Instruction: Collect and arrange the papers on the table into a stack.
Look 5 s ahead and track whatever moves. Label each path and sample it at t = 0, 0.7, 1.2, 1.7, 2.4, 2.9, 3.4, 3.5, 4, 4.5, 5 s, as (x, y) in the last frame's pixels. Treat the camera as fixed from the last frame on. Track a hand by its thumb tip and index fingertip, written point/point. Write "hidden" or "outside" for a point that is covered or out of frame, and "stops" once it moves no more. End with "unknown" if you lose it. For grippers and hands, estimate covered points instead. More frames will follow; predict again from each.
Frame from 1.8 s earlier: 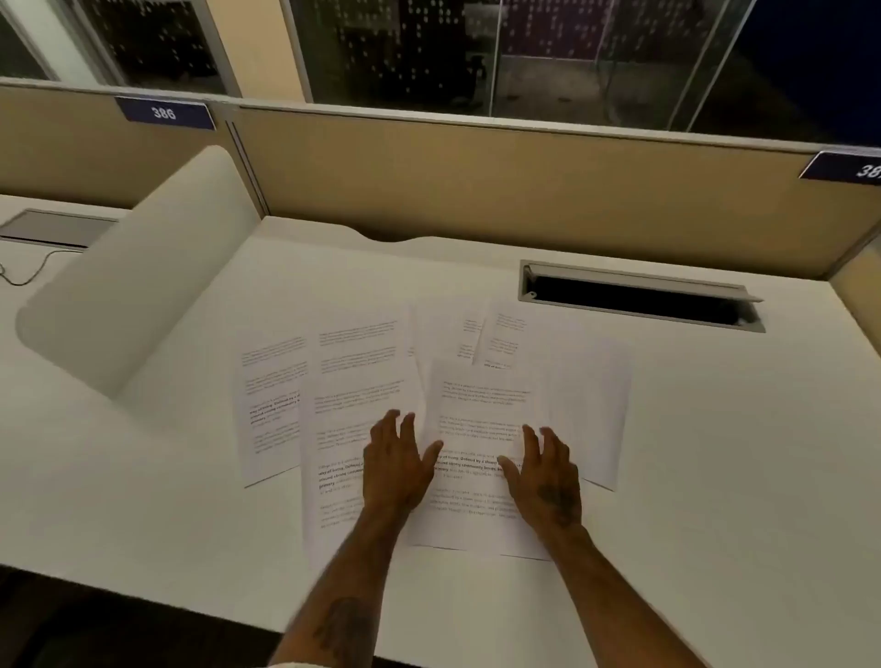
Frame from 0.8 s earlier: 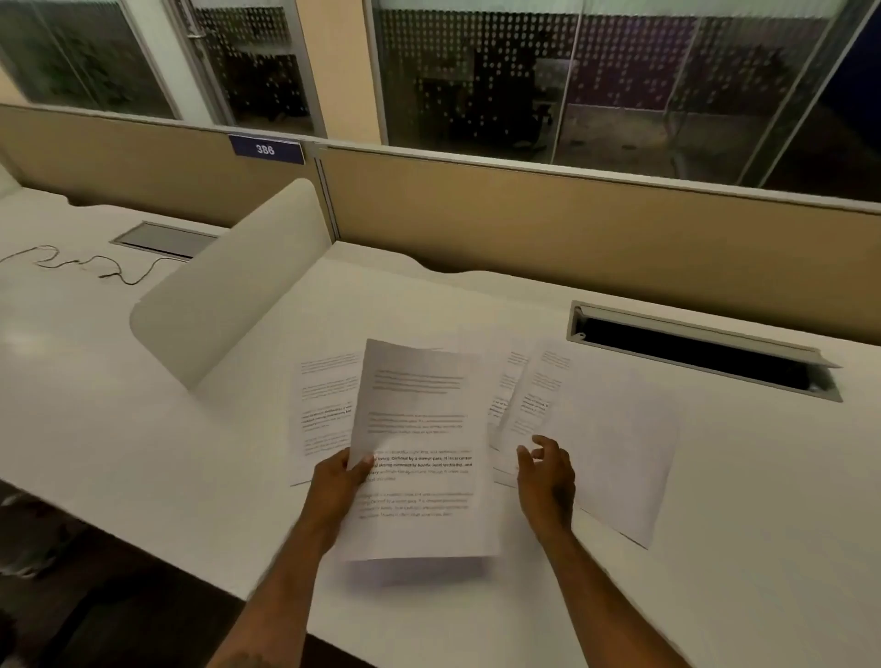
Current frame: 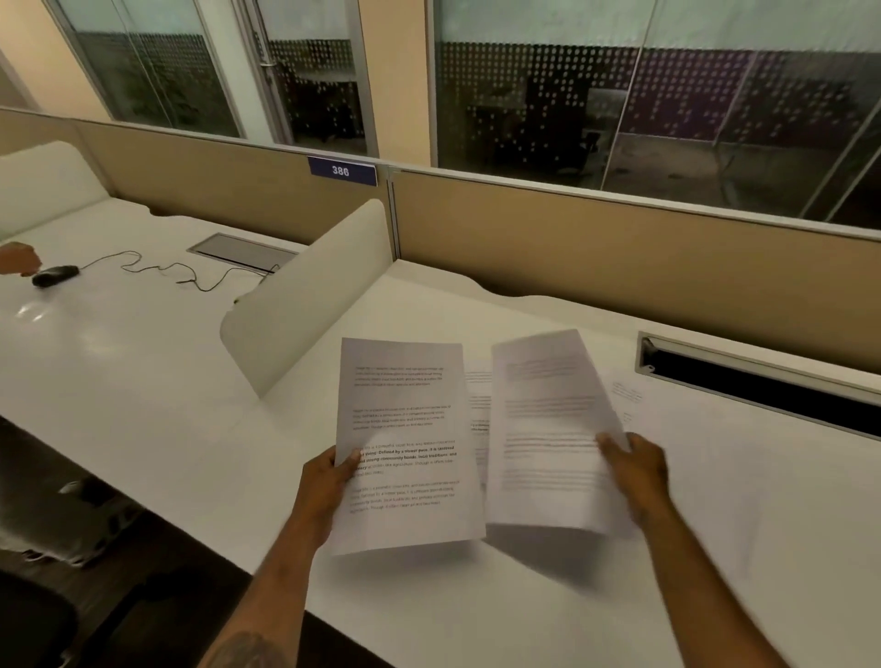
printed paper sheet: (553, 438) (505, 451) (502, 441) (492, 429) (489, 425) (497, 419) (493, 405) (493, 405) (494, 394) hidden hidden
printed paper sheet: (699, 482) (699, 482) (699, 482) (751, 477) (696, 507) (692, 503) (652, 457) (651, 456) (689, 386) (525, 398) (462, 401)
printed paper sheet: hidden hidden hidden hidden hidden hidden hidden hidden (702, 395) (702, 395) (623, 424)
left hand: (360, 454)/(366, 451) (426, 433)/(448, 432) (460, 442)/(456, 429) (453, 430)/(451, 417) (453, 426)/(451, 414) (458, 422)/(458, 407) (457, 408)/(453, 396) (457, 408)/(452, 396) (456, 394)/(455, 383) (449, 385)/(467, 395) (420, 405)/(422, 398)
right hand: (599, 439)/(605, 443) (544, 451)/(560, 440) (697, 546)/(746, 574) (800, 499)/(840, 514) (623, 519)/(644, 521) (719, 527)/(738, 540) (675, 481)/(717, 484) (671, 480)/(714, 485) (727, 402)/(724, 394) (561, 405)/(571, 395) (631, 464)/(673, 476)

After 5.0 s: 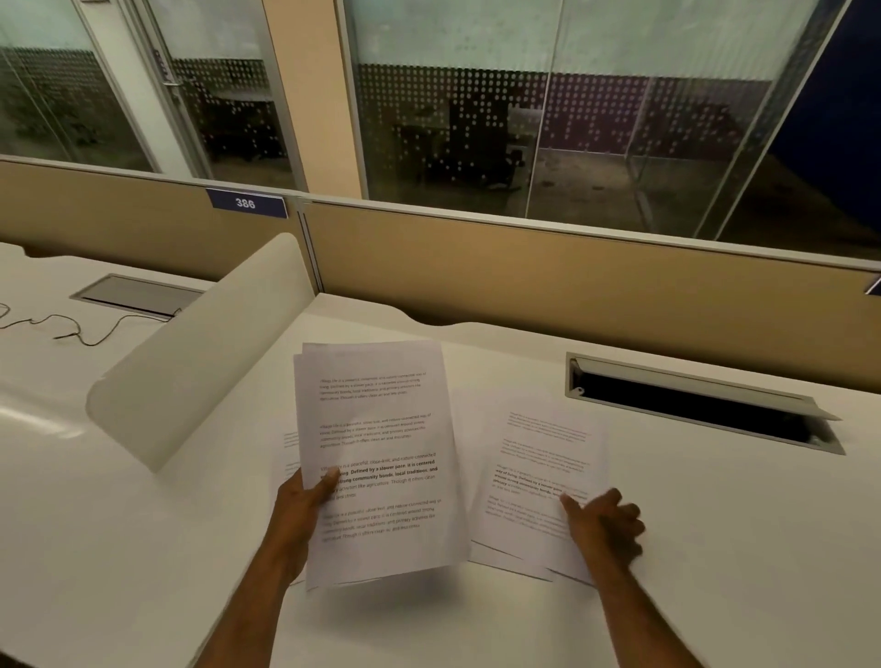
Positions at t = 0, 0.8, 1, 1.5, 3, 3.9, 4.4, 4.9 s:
printed paper sheet: (383, 461) (371, 463) (366, 476) (360, 478) (320, 463) (308, 467) (312, 463) (321, 453)
printed paper sheet: (542, 488) (530, 458) (533, 500) (540, 474) (522, 394) (507, 495) (469, 478) (446, 433)
left hand: (336, 472)/(339, 462) (322, 472)/(326, 462) (320, 486)/(325, 472) (316, 487)/(320, 474) (275, 484)/(276, 465) (262, 485)/(268, 469) (270, 480)/(275, 464) (283, 467)/(286, 452)
right hand: (566, 502)/(608, 508) (590, 469)/(597, 462) (588, 508)/(596, 506) (616, 454)/(606, 459) (576, 459)/(587, 445) (549, 513)/(588, 504) (520, 506)/(559, 506) (523, 447)/(532, 431)

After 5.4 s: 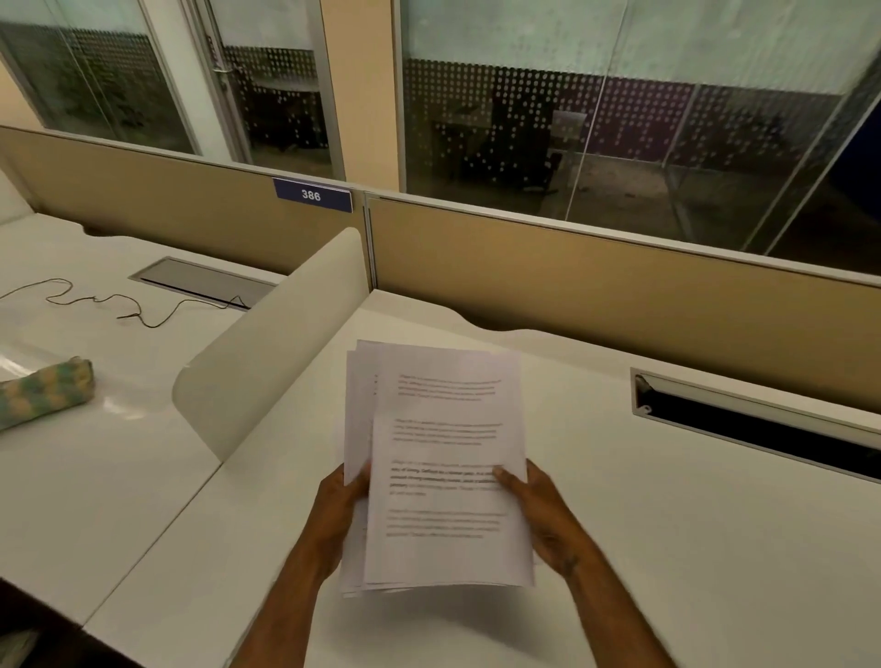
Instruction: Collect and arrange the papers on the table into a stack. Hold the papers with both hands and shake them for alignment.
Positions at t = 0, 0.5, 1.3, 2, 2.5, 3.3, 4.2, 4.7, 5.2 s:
printed paper sheet: (447, 466) (349, 468) (279, 478) (365, 459) hidden hidden hidden hidden hidden
printed paper sheets: (489, 473) (489, 473) (412, 485) (545, 438) (548, 485) (654, 498) (675, 536) (635, 483) (689, 507)
left hand: (376, 459)/(388, 463) (308, 484)/(307, 467) (235, 501)/(236, 483) (323, 474)/(325, 460) (448, 462)/(453, 456) (582, 510)/(572, 489) (611, 504)/(602, 495) (579, 488)/(573, 474) (511, 464)/(498, 432)
right hand: (493, 472)/(489, 458) (503, 462)/(530, 458) (450, 494)/(474, 491) (582, 463)/(581, 451) (591, 507)/(581, 493) (689, 489)/(687, 471) (681, 506)/(686, 491) (723, 565)/(693, 549) (758, 538)/(751, 504)

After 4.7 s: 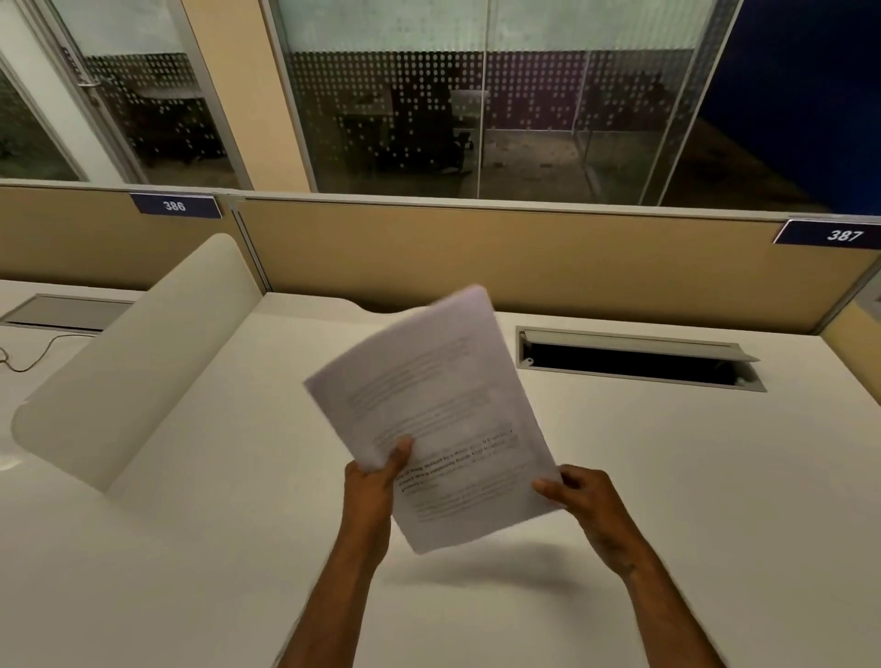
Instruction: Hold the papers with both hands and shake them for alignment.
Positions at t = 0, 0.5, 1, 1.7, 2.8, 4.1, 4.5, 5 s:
printed paper sheets: (440, 424) (483, 436) (474, 481) (464, 410) (468, 449) (439, 386) (453, 465) (451, 487)
left hand: (409, 441)/(411, 430) (351, 432)/(345, 405) (396, 470)/(400, 477) (398, 445)/(394, 429) (423, 447)/(427, 428) (435, 435)/(416, 411) (372, 443)/(373, 409) (392, 504)/(388, 479)
right hand: (533, 480)/(526, 474) (557, 450)/(556, 423) (539, 473)/(534, 451) (561, 465)/(569, 423) (516, 429)/(506, 413) (520, 432)/(521, 407) (538, 437)/(524, 426) (515, 482)/(511, 471)

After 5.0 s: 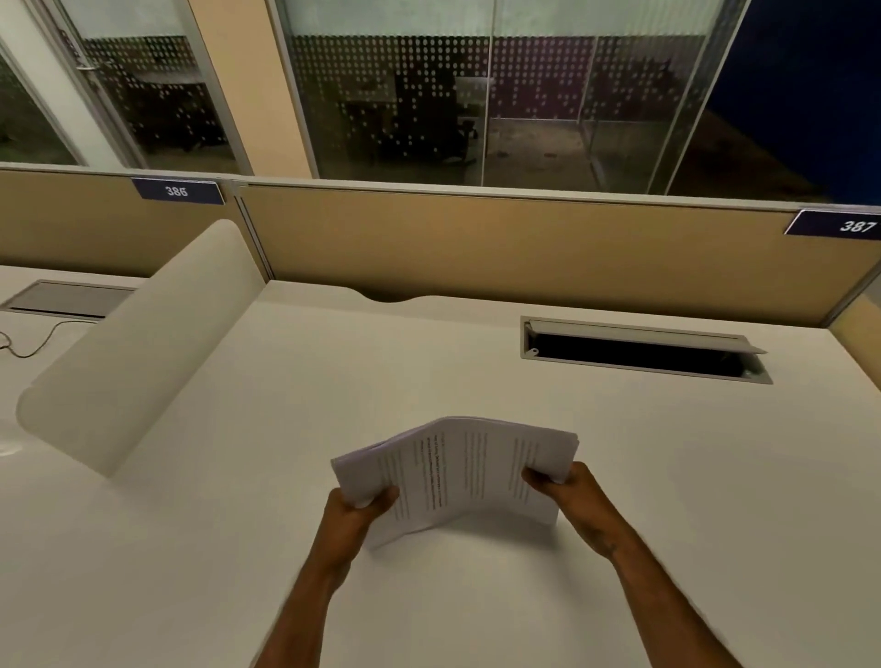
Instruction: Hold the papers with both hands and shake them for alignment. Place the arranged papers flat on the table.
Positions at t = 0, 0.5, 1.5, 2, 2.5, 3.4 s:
printed paper sheets: (457, 475) (449, 430) (454, 436) (448, 420) (464, 359) (469, 348)
left hand: (398, 491)/(394, 467) (389, 457)/(387, 438) (409, 433)/(411, 417) (411, 472)/(411, 460) (426, 370)/(428, 377) (416, 371)/(415, 370)
right hand: (522, 471)/(518, 460) (539, 439)/(545, 401) (494, 426)/(487, 408) (490, 469)/(486, 463) (507, 378)/(499, 385) (522, 382)/(513, 385)

